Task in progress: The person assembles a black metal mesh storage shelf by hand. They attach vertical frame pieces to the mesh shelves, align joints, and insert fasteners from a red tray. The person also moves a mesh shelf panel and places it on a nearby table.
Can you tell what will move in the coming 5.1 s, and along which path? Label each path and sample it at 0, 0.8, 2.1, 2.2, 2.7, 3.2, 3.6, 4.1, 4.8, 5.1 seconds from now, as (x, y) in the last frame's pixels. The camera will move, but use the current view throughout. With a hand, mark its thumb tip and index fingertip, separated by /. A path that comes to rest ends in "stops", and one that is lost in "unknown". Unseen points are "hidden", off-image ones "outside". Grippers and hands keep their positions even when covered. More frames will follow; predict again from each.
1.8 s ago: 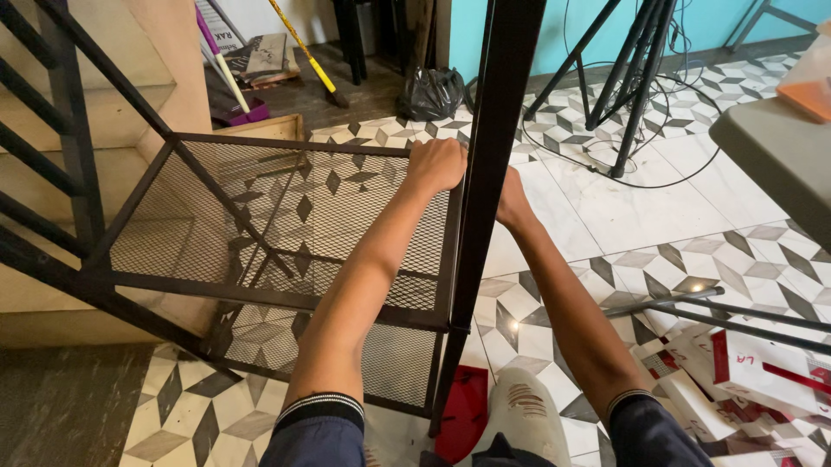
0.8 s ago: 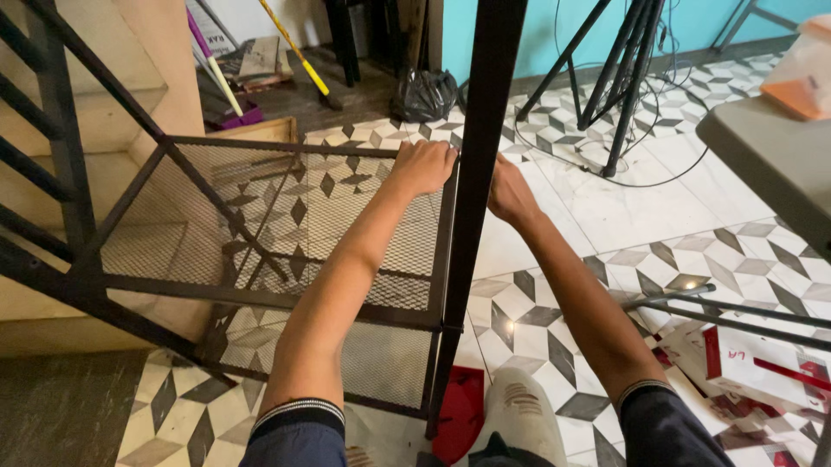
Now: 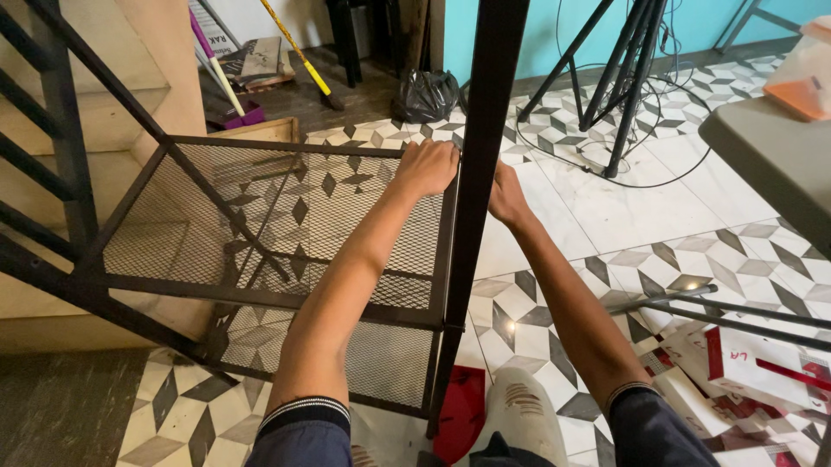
black metal mesh shelf unit: (283, 236) (274, 230) (282, 248) (285, 260) (309, 259) (310, 247) (356, 225) (367, 225) (358, 209) (373, 205)
left hand: (457, 149)/(448, 163) (442, 149)/(439, 150) (414, 209)/(408, 181) (413, 218)/(403, 182) (416, 231)/(399, 201) (430, 225)/(411, 195) (420, 242)/(400, 205) (429, 291)/(419, 211) (340, 236)/(346, 209) (304, 271)/(276, 242)
right hand: (477, 163)/(470, 160) (466, 168)/(467, 164) (435, 200)/(445, 167) (436, 202)/(444, 171) (458, 201)/(462, 171) (464, 187)/(470, 163) (520, 180)/(510, 163) (603, 248)/(545, 228) (554, 238)/(539, 241) (563, 237)/(545, 245)

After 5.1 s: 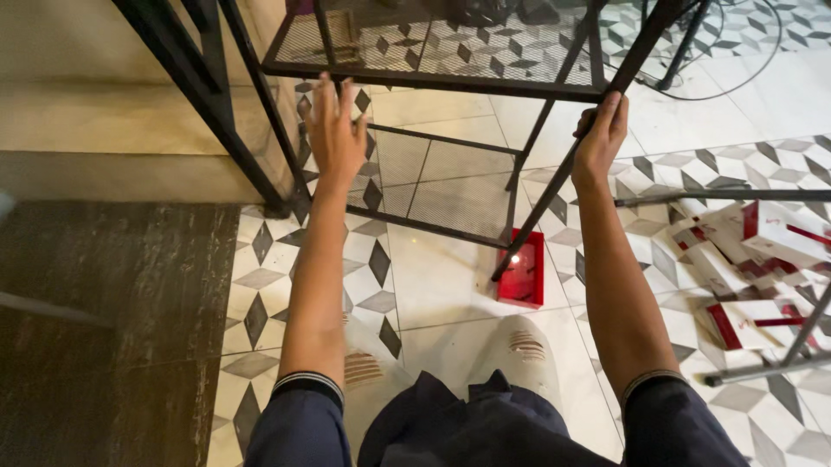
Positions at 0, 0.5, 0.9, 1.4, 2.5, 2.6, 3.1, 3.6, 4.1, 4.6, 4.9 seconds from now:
black metal mesh shelf unit: (441, 52) (452, 47) (464, 51) (479, 44) (525, 31) (528, 29) (529, 23) (525, 23) (486, 23) (474, 22) (474, 26)
left hand: (365, 119)/(345, 82) (293, 110)/(231, 95) (318, 100)/(314, 100) (339, 123)/(357, 125) (482, 137)/(501, 149) (488, 137)/(503, 144) (406, 51)/(366, 23) (393, 51)/(394, 49) (385, 89)/(380, 84) (500, 146)/(490, 125) (538, 100)/(540, 95)
right hand: (617, 95)/(597, 106) (639, 84)/(618, 95) (660, 70)/(664, 65) (544, 74)/(570, 72) (517, 87)/(549, 86) (516, 100)/(545, 98) (524, 98)/(552, 89) (537, 104)/(563, 91) (577, 84)/(556, 98) (566, 73)/(543, 87) (568, 78)/(549, 83)

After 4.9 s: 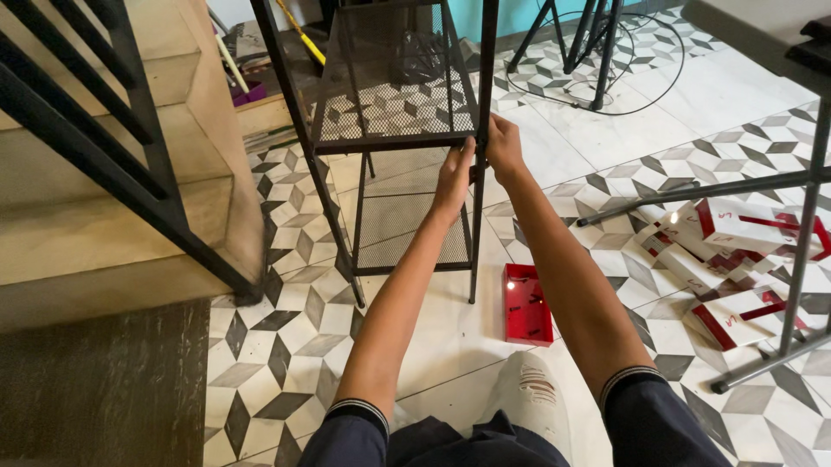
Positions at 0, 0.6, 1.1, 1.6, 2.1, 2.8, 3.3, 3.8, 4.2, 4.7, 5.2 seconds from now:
black metal mesh shelf unit: (393, 88) (398, 88) (403, 89) (403, 87) (391, 100) (377, 119) (372, 127) (371, 135) (368, 137) (355, 137) (346, 270)
left hand: (464, 139)/(467, 133) (462, 130)/(485, 144) (378, 182)/(355, 174) (303, 138)/(328, 136) (355, 178)/(348, 154) (466, 175)/(460, 164) (460, 149)/(472, 146) (468, 152)/(484, 152) (466, 160)/(487, 161) (462, 155)/(487, 153) (506, 243)/(502, 237)
right hand: (487, 114)/(473, 121) (504, 123)/(472, 135) (503, 124)/(482, 137) (498, 117)/(476, 119) (528, 111)/(497, 116) (527, 121)/(498, 125) (527, 145)/(497, 152) (526, 159)/(498, 176) (524, 157)/(498, 180) (520, 155)/(487, 167) (536, 254)/(532, 253)

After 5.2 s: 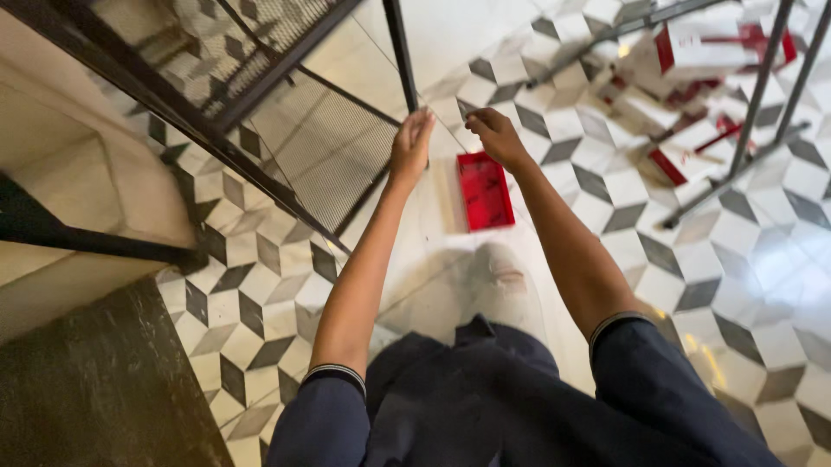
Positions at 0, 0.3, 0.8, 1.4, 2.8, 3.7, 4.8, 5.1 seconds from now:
black metal mesh shelf unit: (214, 52) (214, 52) (214, 52) (214, 52) (214, 52) (236, 28) (241, 39) (239, 35)
small black screw: hidden hidden hidden hidden (494, 122) (463, 13) stops
small metal hex key: (467, 122) (500, 187) (497, 179) stops
left hand: (431, 118)/(427, 109) (462, 218)/(452, 203) (473, 239)/(465, 217) (476, 237)/(466, 215) (423, 86)/(405, 65) (403, 2)/(442, 8) (405, 19)/(414, 8) (404, 18)/(407, 5)
right hand: (472, 119)/(468, 117) (508, 190)/(509, 188) (503, 228)/(499, 221) (483, 224)/(479, 217) (499, 125)/(499, 121) (471, 22)/(472, 13) stops

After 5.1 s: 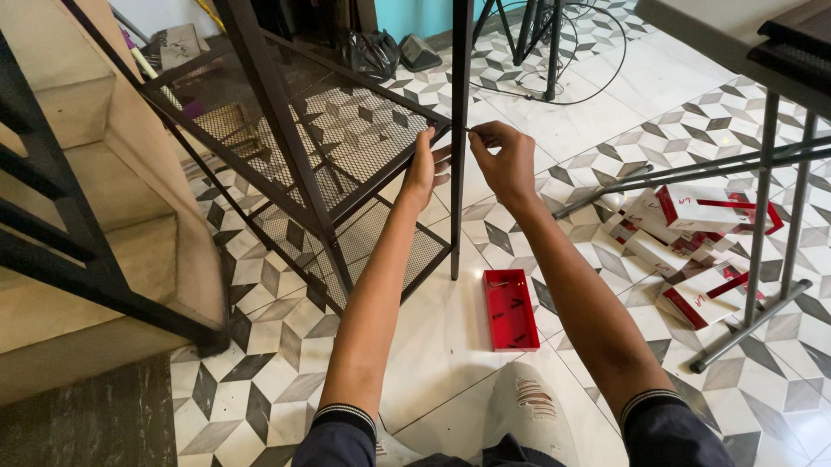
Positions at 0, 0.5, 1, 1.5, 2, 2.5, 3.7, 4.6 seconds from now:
left hand: (427, 134)/(430, 131) (430, 133)/(432, 136) (430, 135)/(435, 136) (431, 135)/(435, 134) (433, 139)/(446, 134) (433, 137)/(445, 131) (438, 137)/(459, 135) (438, 138)/(451, 132)

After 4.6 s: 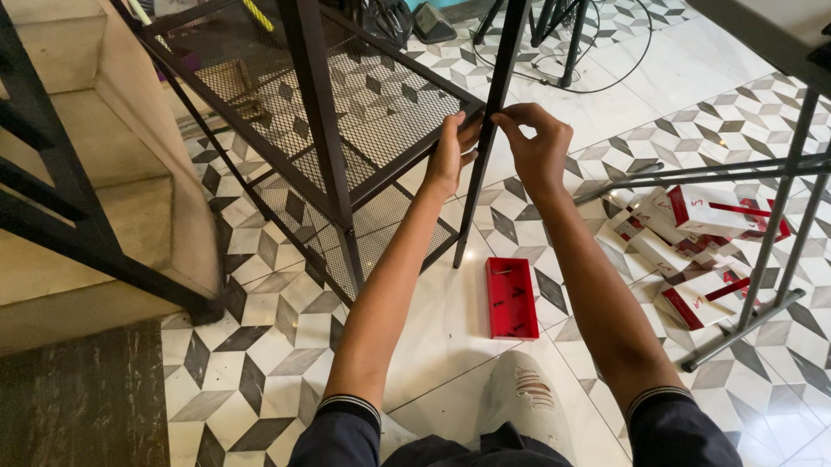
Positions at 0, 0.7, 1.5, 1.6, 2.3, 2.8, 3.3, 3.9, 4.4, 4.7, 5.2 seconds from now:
left hand: (457, 116)/(469, 112) (456, 118)/(473, 114) (456, 116)/(474, 111) (457, 115)/(479, 111) (456, 118)/(468, 114) (457, 119)/(468, 117) (460, 118)/(470, 115) (462, 118)/(485, 121) (463, 113)/(491, 122) (463, 115)/(484, 119) (467, 118)/(485, 121)
right hand: (498, 116)/(505, 113) (502, 118)/(507, 111) (498, 121)/(504, 118) (498, 121)/(504, 119) (498, 125)/(502, 122) (498, 126)/(501, 123) (499, 123)/(503, 118) (504, 122)/(509, 129) (505, 121)/(510, 127) (507, 121)/(512, 134) (512, 125)/(512, 129)

